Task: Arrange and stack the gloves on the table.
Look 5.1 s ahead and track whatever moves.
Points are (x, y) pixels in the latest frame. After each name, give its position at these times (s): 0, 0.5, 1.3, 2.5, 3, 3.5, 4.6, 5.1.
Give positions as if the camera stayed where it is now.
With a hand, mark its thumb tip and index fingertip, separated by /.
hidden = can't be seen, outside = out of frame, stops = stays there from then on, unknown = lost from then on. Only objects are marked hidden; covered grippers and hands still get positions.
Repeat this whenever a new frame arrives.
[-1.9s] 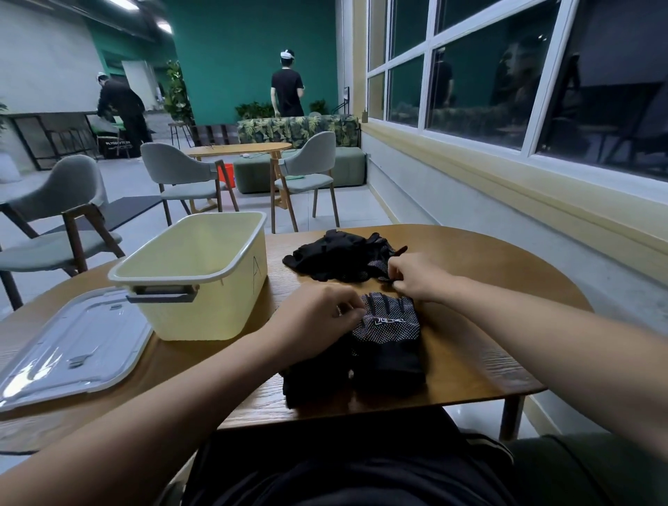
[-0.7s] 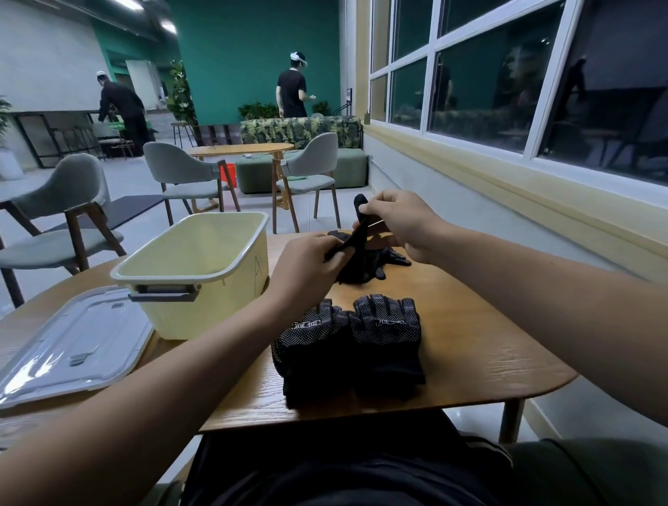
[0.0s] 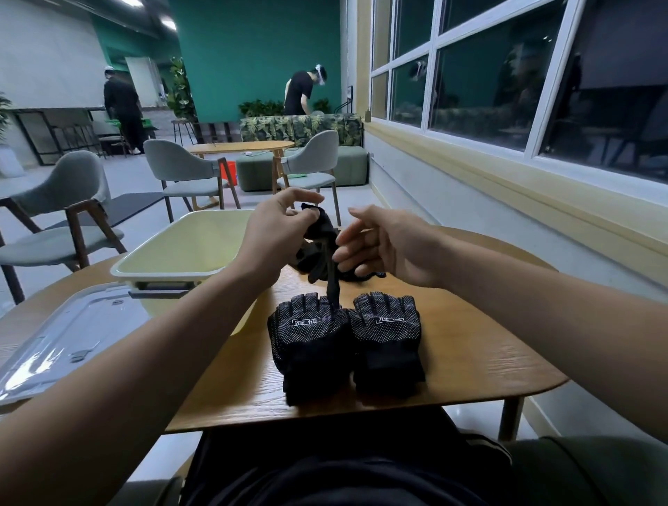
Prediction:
black grip-dot glove: (325, 245) (361, 248) (386, 310) (385, 325) stops
black grip-dot glove: hidden hidden hidden (344, 251) (336, 249) (338, 249) (337, 245) (295, 258)
left hand: (316, 211)/(325, 201) (359, 258)/(355, 238) (384, 352)/(394, 344) (284, 311)/(287, 316) (280, 310)/(284, 314) (278, 310)/(282, 315) (280, 272)/(286, 267) (289, 191)/(299, 216)
right hand: (351, 212)/(340, 245) (374, 201)/(329, 239) (396, 230)/(358, 270) (346, 258)/(357, 248) (337, 248)/(348, 241) (353, 245)/(351, 246) (338, 209)/(337, 213) (301, 205)/(295, 209)

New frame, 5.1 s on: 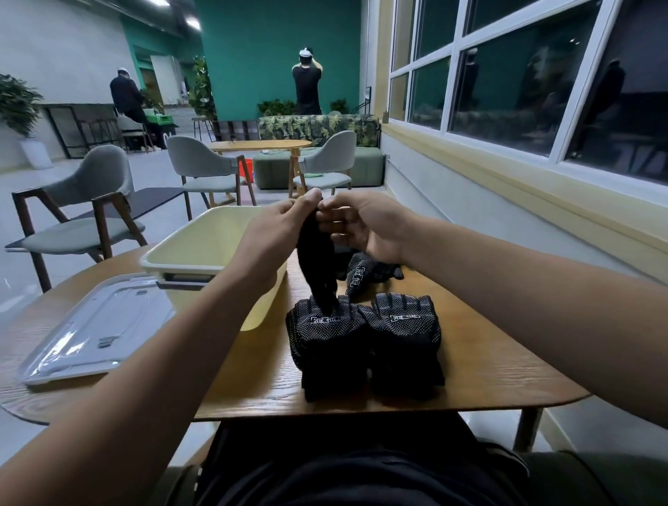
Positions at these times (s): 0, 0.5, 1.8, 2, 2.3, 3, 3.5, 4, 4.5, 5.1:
black grip-dot glove: (316, 256) (313, 247) (334, 325) stops
black grip-dot glove: hidden hidden (364, 273) (364, 273) (364, 273) (365, 270) (371, 266) (382, 261) (394, 258) (378, 247)
left hand: (315, 190)/(323, 214) (319, 201)/(325, 198) (348, 318)/(342, 326) (345, 293)/(342, 298) (352, 276)/(352, 273) (352, 268)/(357, 251) (368, 253)/(365, 251) (382, 227)/(376, 216) (381, 227)/(397, 228) (387, 216)/(378, 218)
right hand: (326, 204)/(319, 207) (340, 196)/(302, 260) (393, 226)/(373, 249) (415, 246)/(401, 262) (433, 267)/(423, 281) stops

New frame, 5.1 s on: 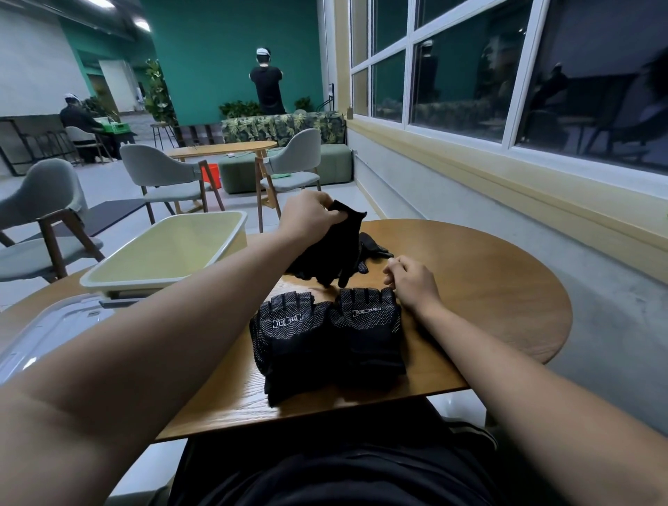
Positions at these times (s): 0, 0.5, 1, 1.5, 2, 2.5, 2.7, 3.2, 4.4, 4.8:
black grip-dot glove: (336, 243) (345, 238) (370, 295) (370, 315) stops
black grip-dot glove: hidden hidden (305, 248) (305, 248) (305, 248) (305, 249) (306, 248) (300, 245) (295, 233) (283, 250)
left hand: (342, 212)/(334, 214) (342, 206)/(340, 204) (367, 282)/(365, 276) (381, 310)/(372, 316) (308, 261)/(313, 251) (304, 272)/(314, 259) (305, 265)/(305, 249) (290, 222)/(294, 217) (285, 188)/(280, 181) (281, 226)/(280, 221)

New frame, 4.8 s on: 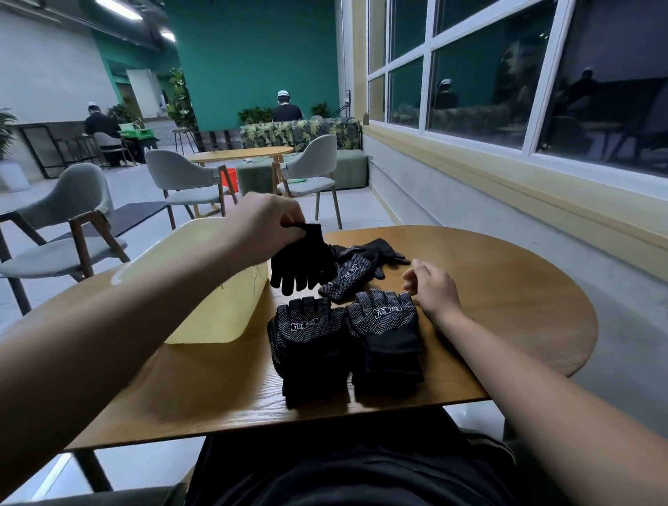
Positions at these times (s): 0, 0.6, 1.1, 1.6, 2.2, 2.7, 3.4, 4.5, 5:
black grip-dot glove: (303, 257) (311, 325) (307, 329) stops
black grip-dot glove: (352, 273) (352, 273) (352, 273) (343, 275) (364, 255) (366, 263) (382, 322) stops
left hand: (300, 232)/(300, 227) (324, 344)/(317, 349) (277, 316)/(277, 323) (260, 316)/(264, 322) (261, 317)/(266, 321) (260, 318)/(265, 324) (262, 320)/(267, 327) stops
right hand: (417, 261)/(406, 282) (411, 266)/(403, 282) (392, 281)/(386, 272) (362, 278)/(362, 271) (363, 225)/(366, 226) (374, 233)/(371, 233) (405, 324)/(405, 329) (395, 267)/(386, 257) (397, 235)/(385, 237)

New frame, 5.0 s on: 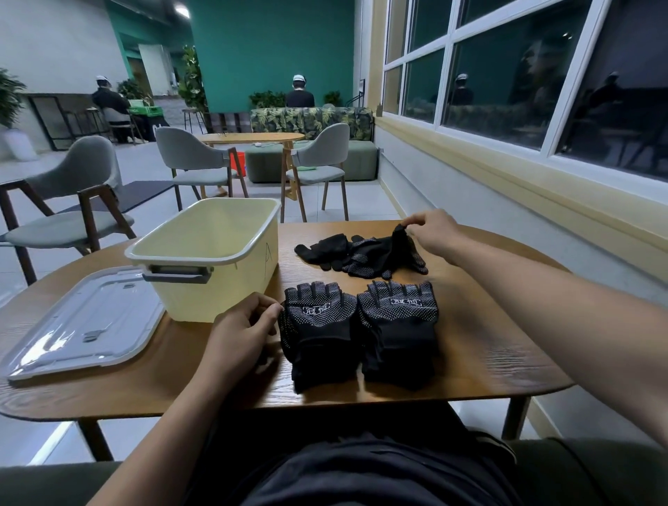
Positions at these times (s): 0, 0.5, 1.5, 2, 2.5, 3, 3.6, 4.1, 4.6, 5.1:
black grip-dot glove: (400, 251) (405, 237) (410, 255) (413, 266) stops
black grip-dot glove: hidden (365, 261) (357, 273) (355, 256) (343, 251) (324, 241) (323, 227) (319, 277) (323, 305) (322, 313)
left hand: (276, 305)/(279, 311) (276, 305)/(279, 313) (276, 306)/(278, 313) (277, 303)/(278, 301) (332, 237)/(322, 225) (324, 230)/(323, 197) (319, 213)/(319, 207) (316, 315)/(321, 305) (314, 330)/(323, 323) (301, 295)/(303, 302)
right hand: (413, 228)/(400, 228) (422, 202)/(405, 193) (384, 278)/(367, 269) (362, 230)/(371, 240) (347, 217)/(351, 223) (326, 197)/(320, 206) (326, 204)/(290, 243) (342, 213)/(304, 253) (341, 210)/(328, 250) (382, 239)/(381, 240)

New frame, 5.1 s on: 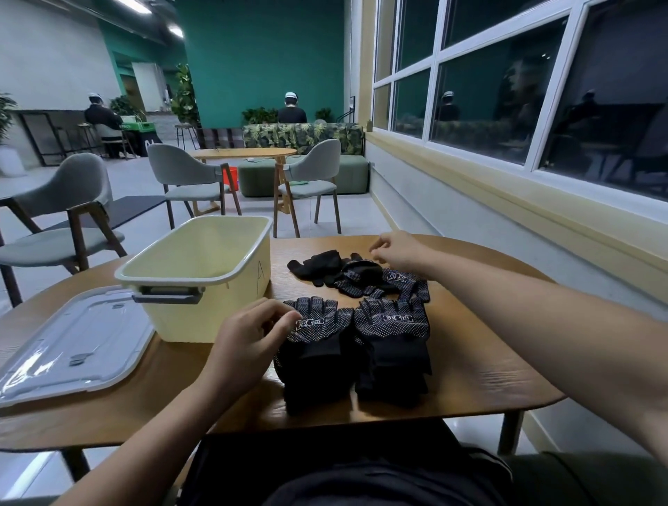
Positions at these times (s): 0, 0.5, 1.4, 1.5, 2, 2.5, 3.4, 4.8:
black grip-dot glove: (403, 284) (401, 280) (382, 260) (381, 267) (350, 267) (337, 254) (336, 255) (401, 324)
left hand: (294, 314)/(296, 320) (279, 324)/(286, 325) (315, 281)/(317, 274) (329, 270)/(326, 260) (354, 263)/(339, 235) (324, 249)/(326, 231) (344, 220)/(341, 214) (420, 352)/(410, 344)
right hand: (374, 254)/(373, 256) (405, 286)/(411, 271) (370, 230)/(380, 234) (361, 229)/(372, 230) (334, 226)/(338, 235) (350, 246)/(353, 234) (351, 198)/(364, 204) (413, 233)/(389, 259)

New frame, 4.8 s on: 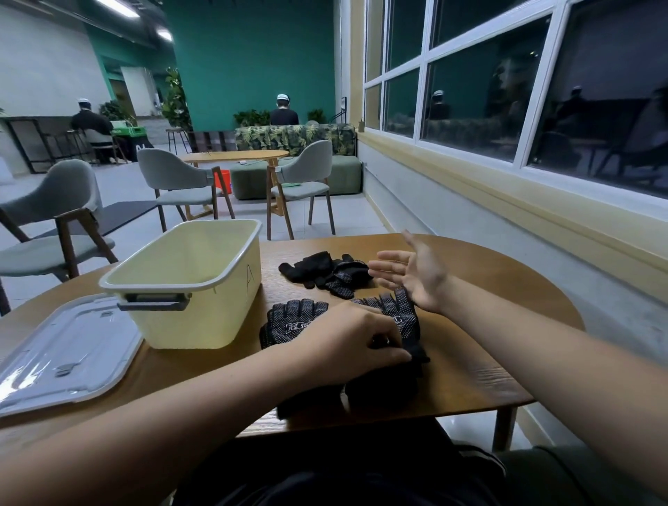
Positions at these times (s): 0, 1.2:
left hand: (408, 352)/(398, 344) (352, 286)/(365, 270)
right hand: (401, 232)/(378, 259) (410, 280)/(403, 294)

